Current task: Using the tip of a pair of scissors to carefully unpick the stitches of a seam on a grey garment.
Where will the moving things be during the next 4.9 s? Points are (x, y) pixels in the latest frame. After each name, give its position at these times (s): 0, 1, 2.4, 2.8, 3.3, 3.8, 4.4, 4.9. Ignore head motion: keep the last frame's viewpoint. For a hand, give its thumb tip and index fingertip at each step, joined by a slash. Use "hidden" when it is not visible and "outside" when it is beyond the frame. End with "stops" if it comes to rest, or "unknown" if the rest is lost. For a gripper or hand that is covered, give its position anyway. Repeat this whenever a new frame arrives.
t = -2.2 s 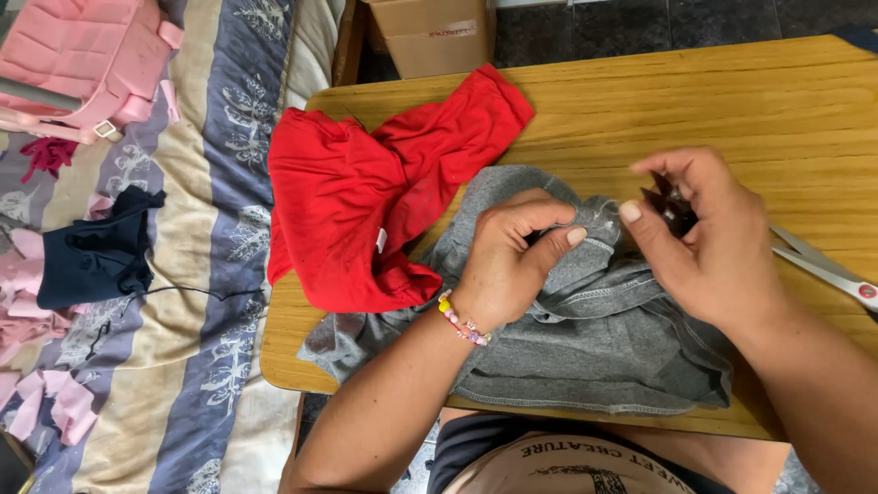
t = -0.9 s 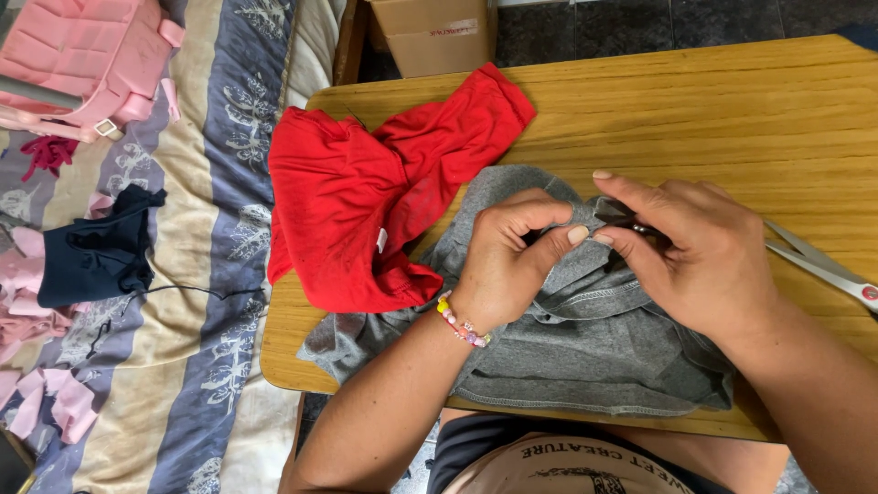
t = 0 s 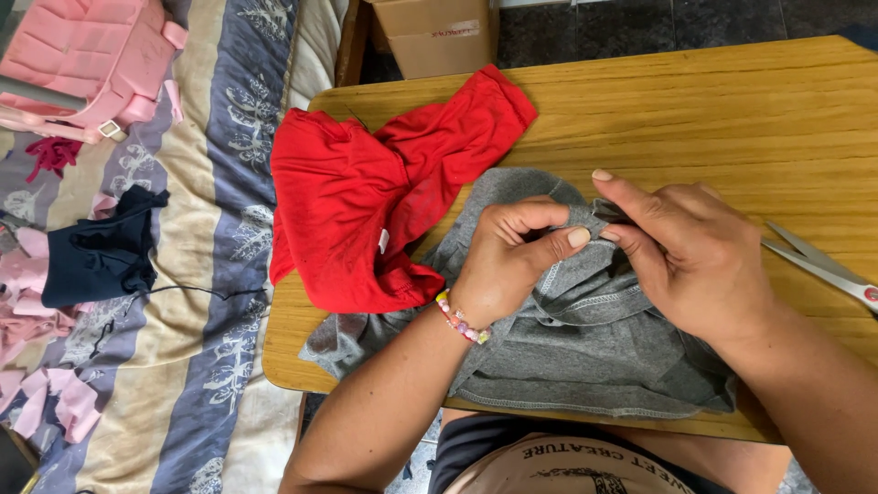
small black thread snips: (624, 220) (693, 228) (688, 224) (688, 178) (630, 222) (627, 224) (633, 225) (634, 225)
left hand: (588, 234)/(557, 249) (580, 231)/(592, 236) (598, 245)/(569, 260) (585, 231)/(556, 254) (580, 223)/(566, 235) stops
right hand: (609, 224)/(605, 179) (625, 214)/(626, 212) (627, 205)/(632, 209) (650, 180)/(665, 133) (601, 227)/(603, 182) (597, 228)/(599, 186) (599, 226)/(605, 196) (598, 228)/(606, 193)

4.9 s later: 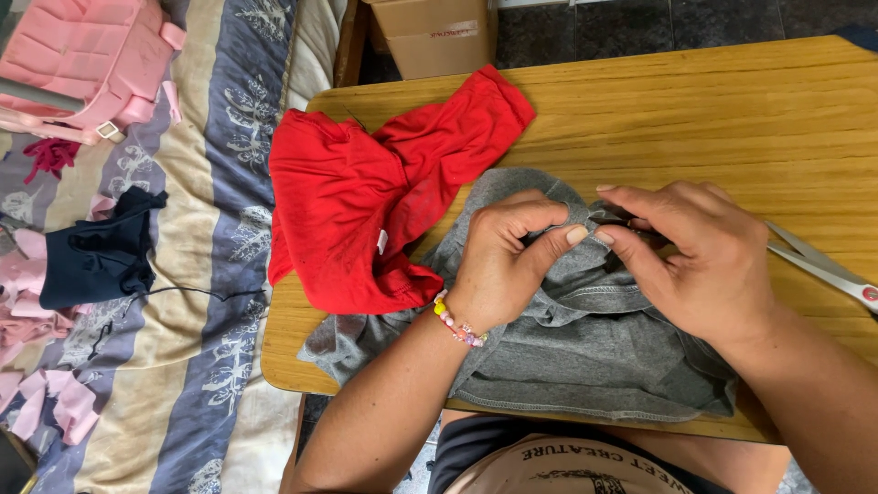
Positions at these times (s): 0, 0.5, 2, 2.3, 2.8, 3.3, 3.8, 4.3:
small black thread snips: (635, 226) (637, 225) (694, 230) (711, 218) (688, 232) (657, 260) (646, 269) (653, 272)
left hand: (583, 228)/(572, 238) (586, 227)/(571, 242) (590, 238)/(586, 238) (593, 238)/(581, 247) (578, 226)/(581, 233) (561, 234)/(586, 237) (557, 229)/(578, 230) (552, 234)/(582, 231)
right hand: (599, 229)/(608, 194) (608, 222)/(613, 192) (636, 202)/(642, 204) (667, 178)/(672, 185) (615, 220)/(627, 202) (603, 226)/(610, 218) (614, 226)/(615, 233) (607, 225)/(613, 222)

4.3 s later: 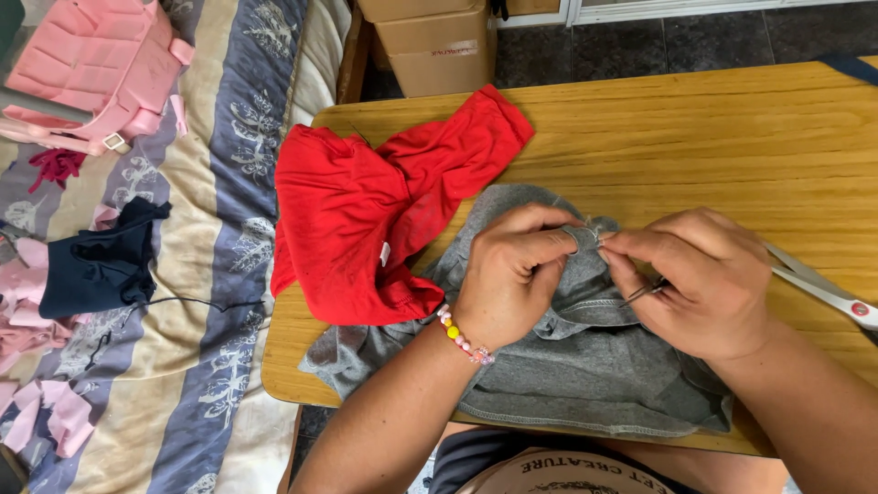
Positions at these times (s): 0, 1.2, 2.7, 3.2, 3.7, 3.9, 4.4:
grey garment: (583, 338) (554, 341) (573, 335) (570, 333) (583, 336) stops
small black thread snips: (650, 288) (586, 332) (645, 329) (639, 332) (645, 266) (679, 260) (661, 271)
left hand: (552, 250)/(581, 248) (553, 235)/(575, 242) (547, 212)/(536, 237) (568, 242)/(514, 259) (587, 254)/(578, 254) (584, 252)/(548, 265) (585, 257)/(574, 269)
right hand: (606, 242)/(611, 239) (553, 307)/(566, 310) (582, 361)/(577, 353) (570, 324)/(596, 310) (589, 263)/(593, 249) (603, 248)/(613, 222) (606, 242)/(604, 237)

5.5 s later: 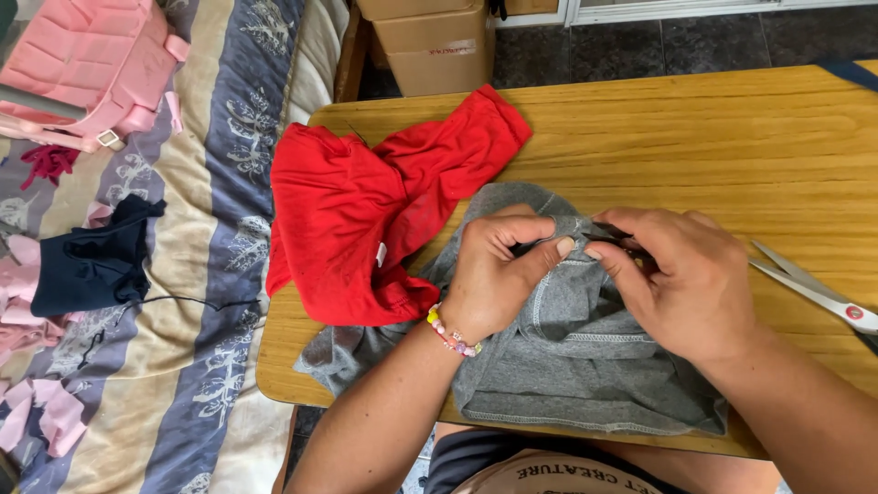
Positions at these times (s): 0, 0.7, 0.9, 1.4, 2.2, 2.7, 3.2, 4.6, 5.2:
small black thread snips: (624, 242) (623, 241) (623, 241) (623, 238) (605, 245) (586, 269) (670, 267) (635, 242) (620, 236)
left hand: (572, 241)/(561, 249) (575, 243)/(561, 256) (579, 243)/(556, 259) (579, 240)/(555, 264) (582, 254)/(579, 253) (580, 259)/(582, 254) (579, 245)/(565, 255) (570, 239)/(564, 243) (576, 241)/(570, 245)
right hand: (594, 247)/(608, 219) (594, 242)/(607, 216) (594, 242)/(608, 215) (597, 239)/(605, 213) (598, 246)/(602, 224) (605, 263)/(587, 247) (606, 242)/(615, 221) (606, 242)/(609, 183) (599, 240)/(602, 183)

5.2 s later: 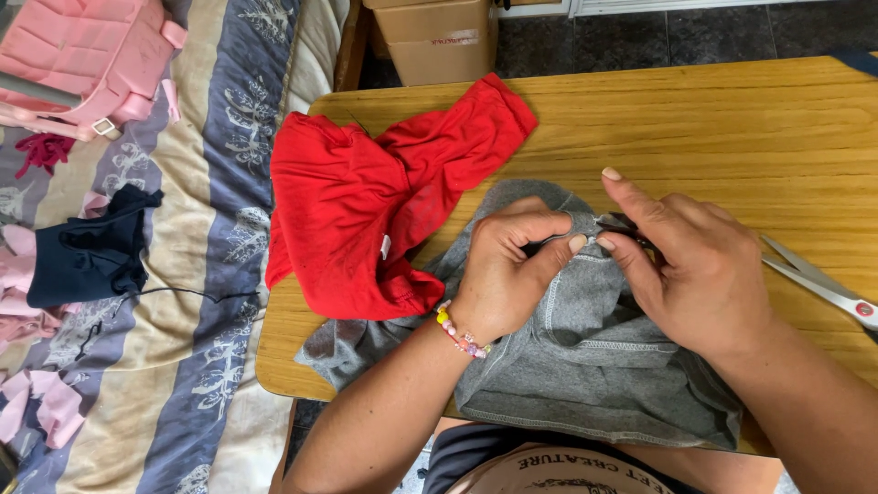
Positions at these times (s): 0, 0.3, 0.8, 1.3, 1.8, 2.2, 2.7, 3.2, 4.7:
small black thread snips: (630, 231) (629, 230) (618, 232) (661, 250) (700, 234) (699, 218) (664, 242) (658, 246) (623, 236)
left hand: (585, 236)/(578, 239) (585, 240)/(579, 245) (584, 239)/(580, 246) (580, 242)/(581, 243) (579, 245)/(591, 242) (574, 238)/(586, 234) (566, 248)/(599, 241) (601, 246)/(572, 264) (590, 242)/(562, 251)
right hand: (608, 235)/(612, 177) (607, 239)/(612, 181) (611, 244)/(607, 193) (610, 242)/(610, 227) (650, 210)/(657, 206) (643, 212)/(668, 178) (600, 247)/(614, 228) (600, 238)/(602, 243) (601, 245)/(604, 191)

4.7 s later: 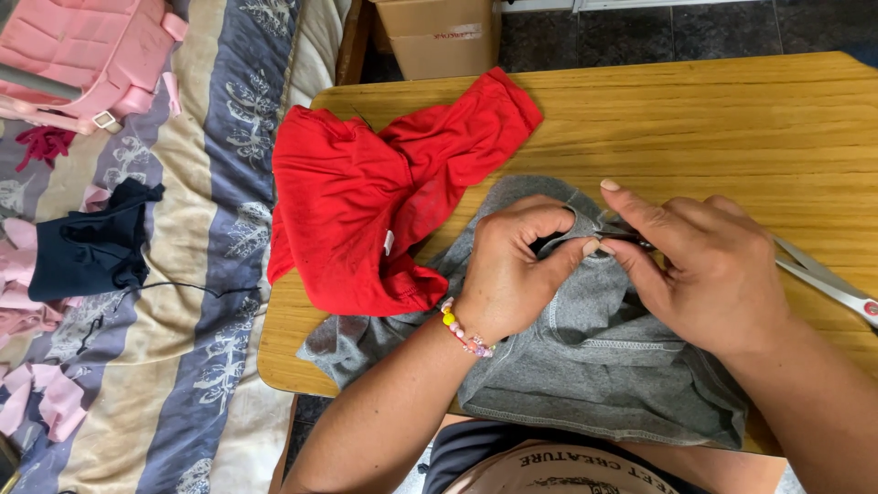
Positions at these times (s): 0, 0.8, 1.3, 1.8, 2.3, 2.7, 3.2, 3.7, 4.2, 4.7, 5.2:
small black thread snips: (630, 233) (631, 233) (631, 232) (614, 245) (668, 248) (699, 236) (661, 231) (638, 234) (639, 235) (627, 242) (627, 242)
left hand: (596, 239)/(568, 248) (597, 237)/(559, 253) (598, 237)/(563, 250) (595, 236)/(574, 249) (605, 248)/(588, 247) (603, 252)/(597, 250) (591, 236)/(575, 245) stops
right hand: (606, 242)/(611, 188) (613, 237)/(612, 188) (612, 237)/(614, 190) (609, 250)/(601, 211) (608, 239)/(606, 224) (663, 217)/(651, 219) (616, 233)/(632, 202) (609, 240)/(619, 201) (606, 240)/(622, 200) (607, 243)/(614, 211) (604, 247)/(612, 216)

